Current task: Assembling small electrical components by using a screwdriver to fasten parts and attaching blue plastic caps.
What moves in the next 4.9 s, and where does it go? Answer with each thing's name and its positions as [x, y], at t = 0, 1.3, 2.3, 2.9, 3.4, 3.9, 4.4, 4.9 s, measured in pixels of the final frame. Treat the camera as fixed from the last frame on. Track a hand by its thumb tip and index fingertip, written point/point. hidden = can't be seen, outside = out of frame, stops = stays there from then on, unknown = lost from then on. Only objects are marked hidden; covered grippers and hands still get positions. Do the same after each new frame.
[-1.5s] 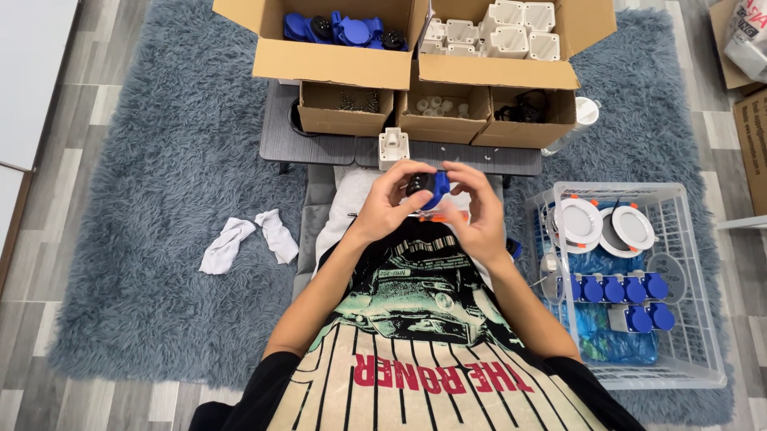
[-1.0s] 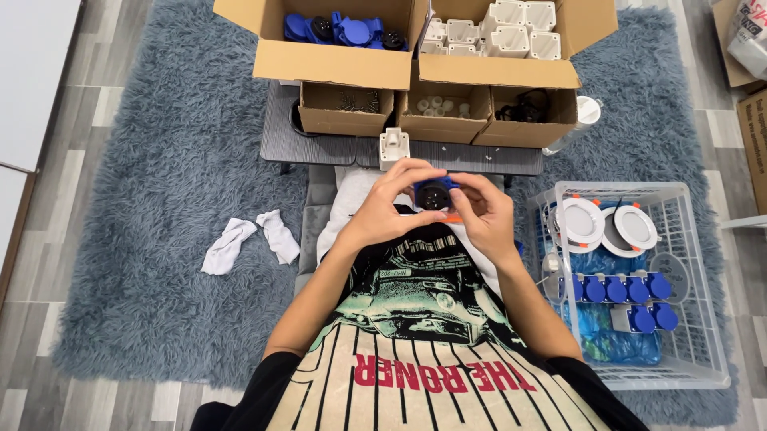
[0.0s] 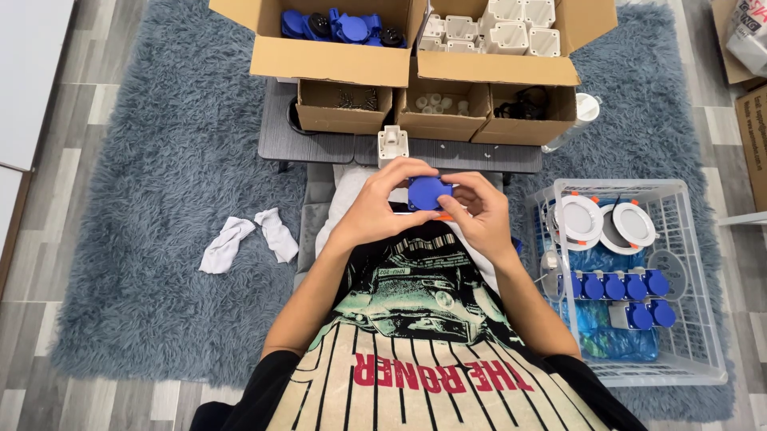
left hand: [436, 217]/[436, 172] [433, 212]/[434, 173] [432, 209]/[427, 168] [429, 204]/[425, 163] [431, 209]/[429, 167] [430, 207]/[425, 161] [426, 201]/[427, 165] [425, 208]/[424, 165]

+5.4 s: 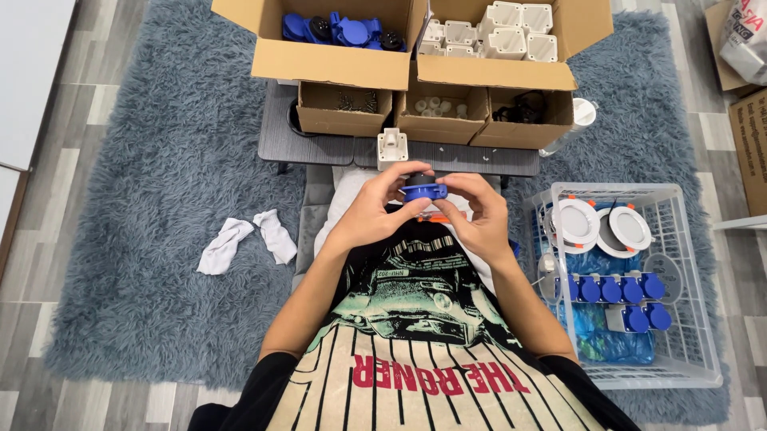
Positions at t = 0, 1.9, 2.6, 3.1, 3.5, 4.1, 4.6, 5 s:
blue socket cap with black insert: [423, 188] [421, 191] [422, 193] [424, 196] [414, 195] [407, 182] [377, 92] [381, 39]
left hand: [427, 206]/[428, 167] [429, 215]/[423, 177] [432, 218]/[424, 180] [431, 221]/[425, 182] [428, 219]/[426, 173] [408, 203]/[412, 166] [372, 78]/[376, 70] [363, 75]/[359, 56]
right hand: [434, 200]/[444, 178] [546, 391]/[570, 399] [502, 332]/[549, 348] [564, 388]/[622, 383] outside [611, 400]/outside [434, 261]/[427, 267] [390, 352]/[374, 352]

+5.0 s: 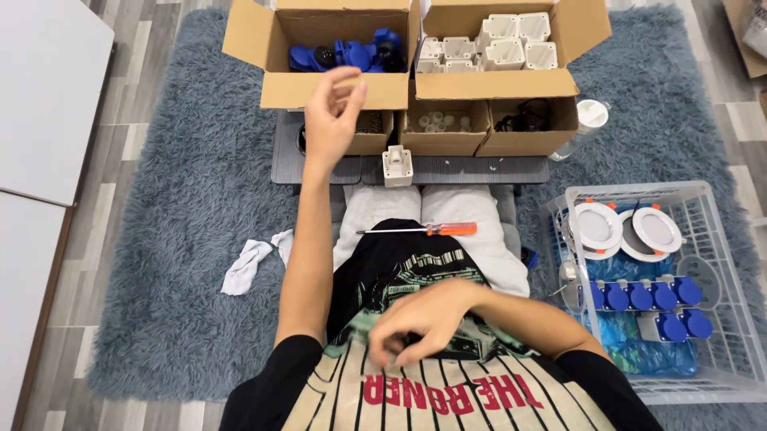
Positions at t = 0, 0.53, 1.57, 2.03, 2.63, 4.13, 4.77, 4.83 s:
left hand: [364, 90]/[360, 72] [398, 135]/[400, 123] [417, 187]/[381, 146] [417, 185]/[389, 153] [345, 362]/[360, 350] [348, 329]/[367, 334] [399, 393]/[364, 389] [403, 381]/[378, 388]
right hand: [403, 359]/[386, 359] [409, 368]/[391, 371] [432, 186]/[445, 160] [433, 185]/[436, 176] [439, 182]/[440, 180] stops

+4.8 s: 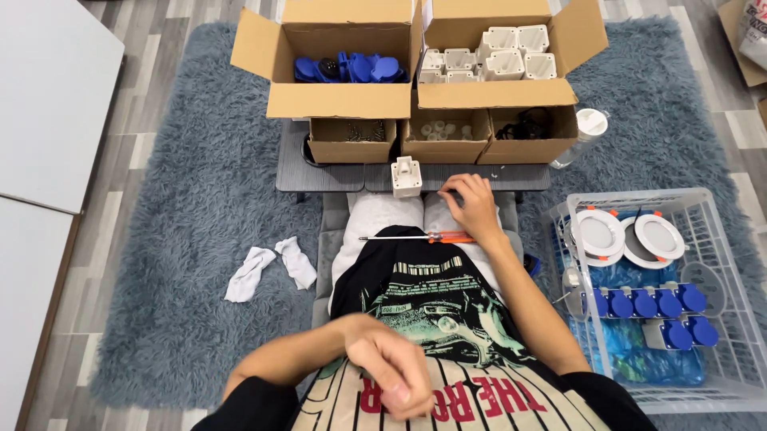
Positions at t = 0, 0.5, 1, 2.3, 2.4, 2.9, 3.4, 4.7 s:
left hand: [407, 393]/[382, 400] [414, 191]/[388, 161] [417, 195]/[397, 152] [424, 200]/[412, 169] stops
right hand: [442, 191]/[443, 191] [445, 185]/[443, 182] [426, 168]/[424, 165] [414, 175]/[409, 172] [414, 175]/[409, 172] [415, 173]/[412, 169] [411, 174]/[407, 171] [412, 176]/[407, 175]

